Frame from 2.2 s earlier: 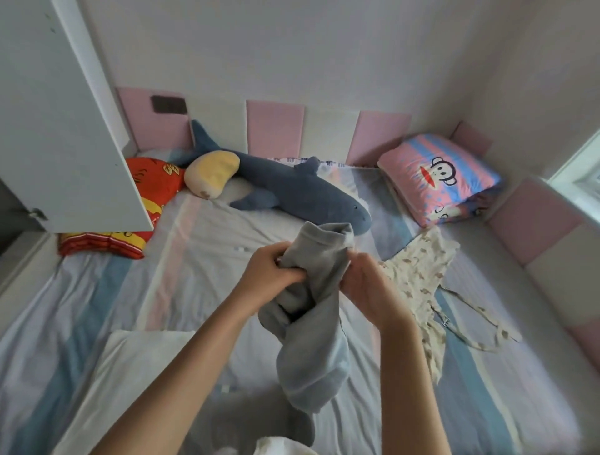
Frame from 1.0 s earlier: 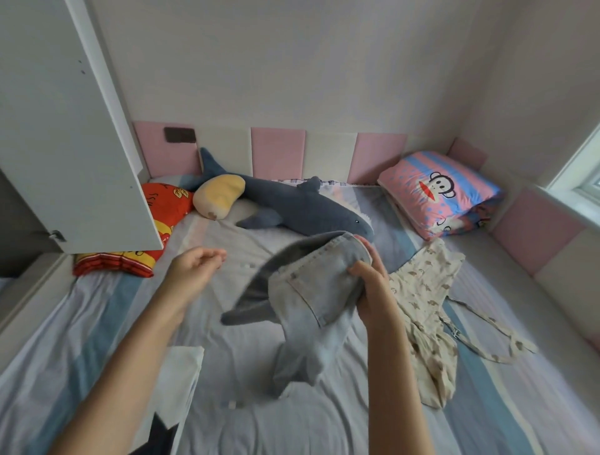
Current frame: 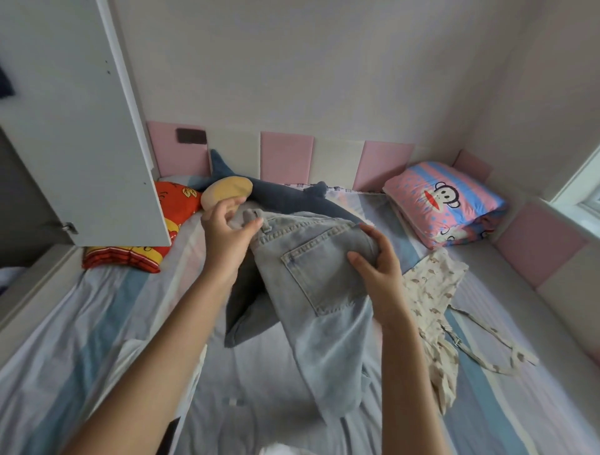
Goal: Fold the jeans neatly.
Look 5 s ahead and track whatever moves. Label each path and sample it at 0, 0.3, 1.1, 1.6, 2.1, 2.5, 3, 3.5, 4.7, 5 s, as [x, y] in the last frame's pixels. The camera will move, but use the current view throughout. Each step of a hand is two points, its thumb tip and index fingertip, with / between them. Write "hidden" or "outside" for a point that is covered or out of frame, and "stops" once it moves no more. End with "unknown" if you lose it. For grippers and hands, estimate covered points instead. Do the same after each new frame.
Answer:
light blue jeans: [314, 296] [316, 297] [269, 278] [253, 249] [293, 220] [310, 366] [315, 280] [329, 135] [306, 367] [324, 324]
left hand: [260, 215]/[247, 199] [290, 221]/[297, 219] [248, 170]/[249, 172] [214, 127]/[207, 125] [213, 122]/[224, 110] [225, 340]/[238, 343] [269, 194]/[264, 191] [238, 65]/[253, 57] [281, 346]/[295, 349] [314, 303]/[318, 304]
right hand: [348, 252]/[358, 226] [343, 243]/[346, 224] [308, 275]/[299, 245] [356, 229]/[349, 186] [416, 142]/[425, 139] [391, 406]/[377, 391] [397, 217]/[392, 220] [448, 101]/[432, 83] [327, 338]/[311, 337] [306, 279]/[312, 275]

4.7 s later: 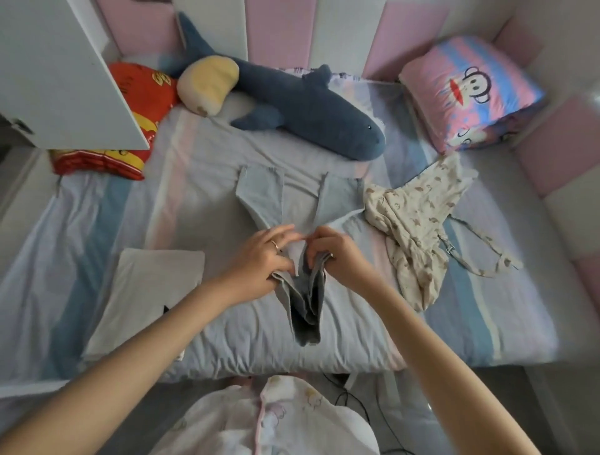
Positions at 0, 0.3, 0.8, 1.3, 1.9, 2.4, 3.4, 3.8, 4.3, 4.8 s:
light blue jeans: [302, 291] [325, 259] [301, 197] outside [308, 15] outside [269, 257] [270, 263] [273, 271] [274, 264]
left hand: [275, 272]/[290, 274] [313, 233]/[319, 235] [296, 48]/[308, 33] unknown
right hand: [326, 261]/[309, 262] [304, 206]/[312, 202] [382, 104]/[393, 66] outside outside outside [301, 371]/[295, 368] [289, 275]/[299, 270] [305, 279]/[309, 282] [302, 261]/[303, 259]

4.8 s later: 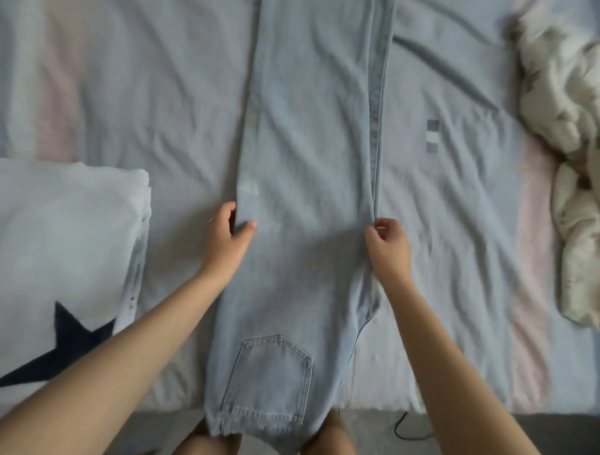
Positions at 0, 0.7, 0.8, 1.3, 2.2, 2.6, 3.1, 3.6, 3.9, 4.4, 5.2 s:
light blue jeans: [305, 216] [323, 124] [323, 122] [320, 138] [319, 205] [319, 205] [319, 205] [301, 264] [297, 291] [317, 197] [317, 195]
left hand: [259, 210]/[253, 203] outside outside outside [292, 44]/[298, 14] [290, 44]/[296, 18] [307, 172]/[311, 144] [242, 351]/[208, 338] [240, 395]/[234, 376] [241, 213]/[241, 223] [270, 245]/[250, 231]
right hand: [366, 213]/[368, 208] outside outside [330, 16]/outside outside outside [347, 246]/[359, 215] [321, 344]/[338, 335] [311, 366]/[336, 347] [402, 258]/[392, 257] [350, 235]/[362, 225]

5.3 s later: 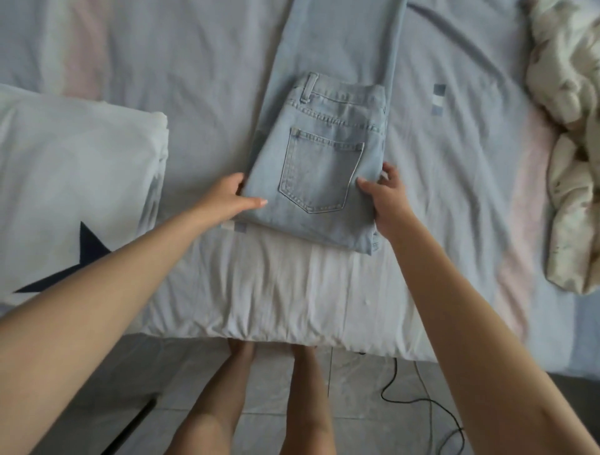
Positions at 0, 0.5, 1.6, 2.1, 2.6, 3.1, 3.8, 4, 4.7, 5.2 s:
light blue jeans: [323, 145] [318, 150] [286, 349] [297, 256] [304, 243] [303, 245] [51, 199] [30, 203] [16, 203] [16, 203]
left hand: [273, 201]/[259, 188] [253, 228]/[243, 206] [177, 397]/[194, 385] [259, 200]/[250, 190] [263, 191]/[250, 193] [264, 254]/[261, 249] outside outside [67, 251]/[30, 217] [98, 266]/[57, 261]
right hand: [356, 183]/[370, 168] [348, 221]/[360, 234] [400, 409]/[385, 397] [351, 201]/[352, 205] [365, 194]/[363, 193] [331, 248]/[335, 241] [77, 198]/[110, 187] [77, 198]/[110, 182] [79, 168]/[81, 131] [188, 194]/[193, 160]

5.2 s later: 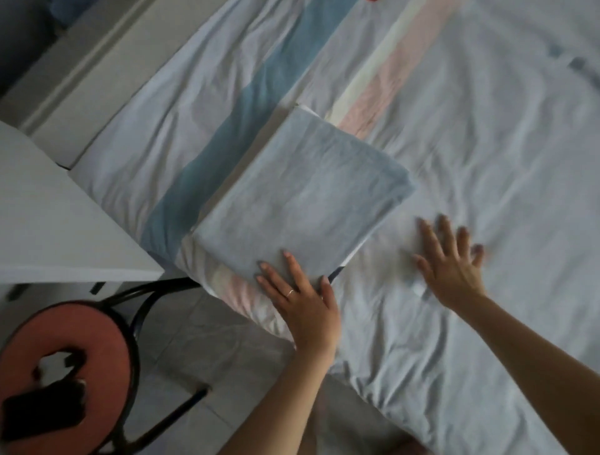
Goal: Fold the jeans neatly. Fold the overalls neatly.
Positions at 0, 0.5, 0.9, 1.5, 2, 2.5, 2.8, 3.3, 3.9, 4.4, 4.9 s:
left hand: [321, 277]/[288, 254] outside outside outside outside unknown
right hand: [412, 252]/[422, 223] outside outside outside outside unknown

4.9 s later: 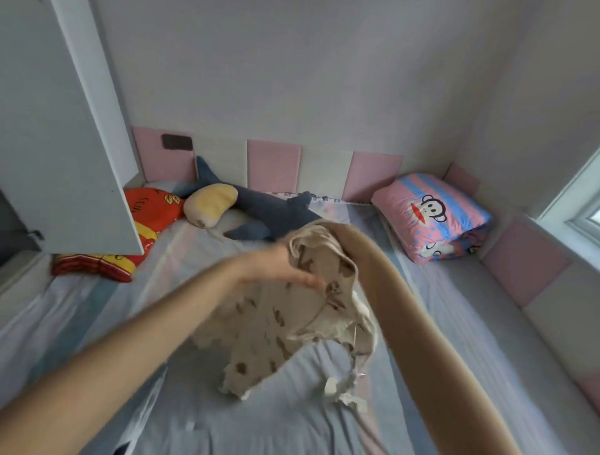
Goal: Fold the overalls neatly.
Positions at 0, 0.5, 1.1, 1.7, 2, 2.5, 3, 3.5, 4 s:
cream bear-print overalls: [291, 310] [286, 307] [290, 288] [286, 294] [290, 285] [297, 338] [261, 298] [242, 280] [228, 292]
left hand: [326, 280]/[312, 236] [278, 223]/[282, 223] [273, 229]/[261, 230] [271, 207]/[264, 199] [264, 188]/[254, 176] [309, 251]/[314, 246] [268, 185]/[267, 192] [198, 136]/[195, 156] [189, 149]/[205, 149]
right hand: [320, 231]/[318, 237] [325, 259]/[322, 261] [366, 228]/[356, 224] [366, 247]/[367, 257] [367, 235]/[364, 252] [335, 218]/[325, 219] [291, 301]/[284, 258] [311, 227]/[275, 247] [261, 269]/[261, 252]

